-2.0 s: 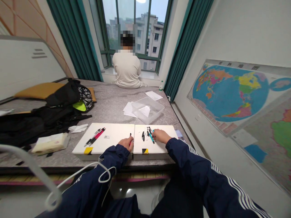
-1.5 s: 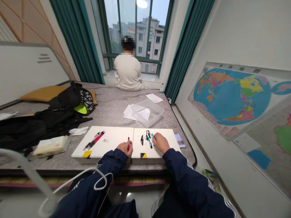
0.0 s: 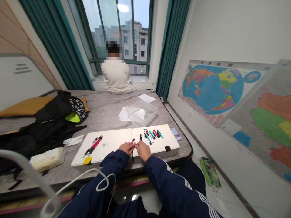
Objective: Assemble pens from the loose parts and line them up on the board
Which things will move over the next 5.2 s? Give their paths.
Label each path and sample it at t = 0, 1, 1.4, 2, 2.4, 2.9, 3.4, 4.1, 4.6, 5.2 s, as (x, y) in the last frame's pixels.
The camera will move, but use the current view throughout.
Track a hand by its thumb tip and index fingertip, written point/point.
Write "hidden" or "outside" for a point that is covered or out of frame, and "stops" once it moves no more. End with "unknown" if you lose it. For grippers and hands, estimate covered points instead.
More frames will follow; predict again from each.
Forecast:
black pen grip section: (141, 137) (141, 137) (141, 137) (141, 137) (139, 139) (137, 143) stops
right hand: (137, 146)/(138, 146) (149, 138)/(148, 138) (143, 140)/(142, 139) (143, 140)/(143, 137) (140, 140)/(139, 138) (138, 143)/(138, 141) (138, 143)/(139, 143) (138, 141)/(139, 148) (139, 140)/(139, 148) (139, 141)/(139, 145)

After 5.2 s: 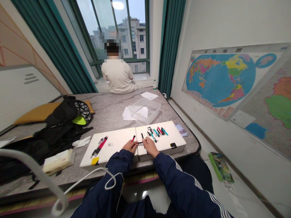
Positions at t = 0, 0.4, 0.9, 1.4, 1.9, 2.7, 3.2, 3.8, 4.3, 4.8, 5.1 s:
right hand: (143, 140)/(143, 144) (143, 139)/(144, 144) (142, 140)/(142, 145) (143, 139)/(143, 144) (142, 139)/(143, 145) (148, 132)/(148, 132) unknown

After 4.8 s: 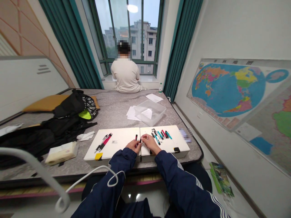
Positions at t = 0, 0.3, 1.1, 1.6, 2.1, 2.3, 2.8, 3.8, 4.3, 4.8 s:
red pen barrel: (136, 138) (136, 138) (136, 139) (136, 138) (135, 137) (136, 138) (131, 137) stops
left hand: (141, 144)/(140, 143) (141, 144)/(140, 142) (141, 144)/(140, 142) (141, 144)/(140, 142) (140, 143)/(140, 142) (140, 143)/(140, 142) (135, 138)/(135, 134) stops
right hand: (142, 138)/(141, 138) (152, 125)/(146, 128) (143, 129)/(139, 130) (143, 136)/(142, 137) (142, 137)/(141, 135) (142, 141)/(141, 140) (146, 138)/(145, 136) (143, 142)/(142, 139) (143, 142)/(143, 141) (157, 140)/(155, 139)

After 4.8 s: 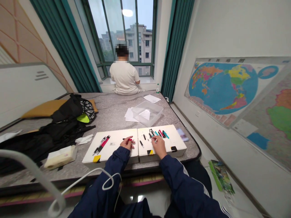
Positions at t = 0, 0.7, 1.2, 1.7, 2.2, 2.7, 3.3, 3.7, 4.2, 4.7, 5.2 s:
right hand: (154, 139)/(152, 139) (163, 138)/(162, 138) (162, 138)/(161, 139) (162, 138)/(160, 137) (134, 140)/(132, 139) (140, 141)/(138, 139) (151, 141)/(151, 141) (150, 142)/(149, 142) (149, 140)/(147, 140) (137, 139)/(136, 139) (132, 141)/(132, 140)

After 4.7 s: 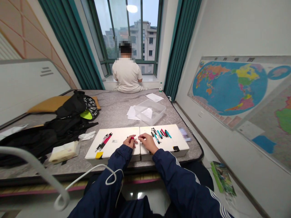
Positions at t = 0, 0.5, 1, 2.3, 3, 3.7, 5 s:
black pen grip section: (143, 142) (143, 142) (143, 141) (140, 141) (143, 140) (139, 139) (138, 139)
right hand: (140, 138)/(139, 138) (134, 139)/(135, 139) (143, 140)/(145, 138) (139, 141)/(138, 141) (140, 140)/(141, 138) stops

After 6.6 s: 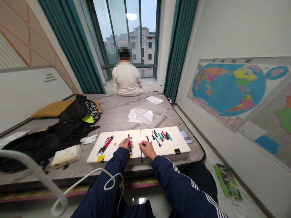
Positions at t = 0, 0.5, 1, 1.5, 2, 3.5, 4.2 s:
right hand: (139, 145)/(139, 148) (153, 137)/(152, 137) unknown

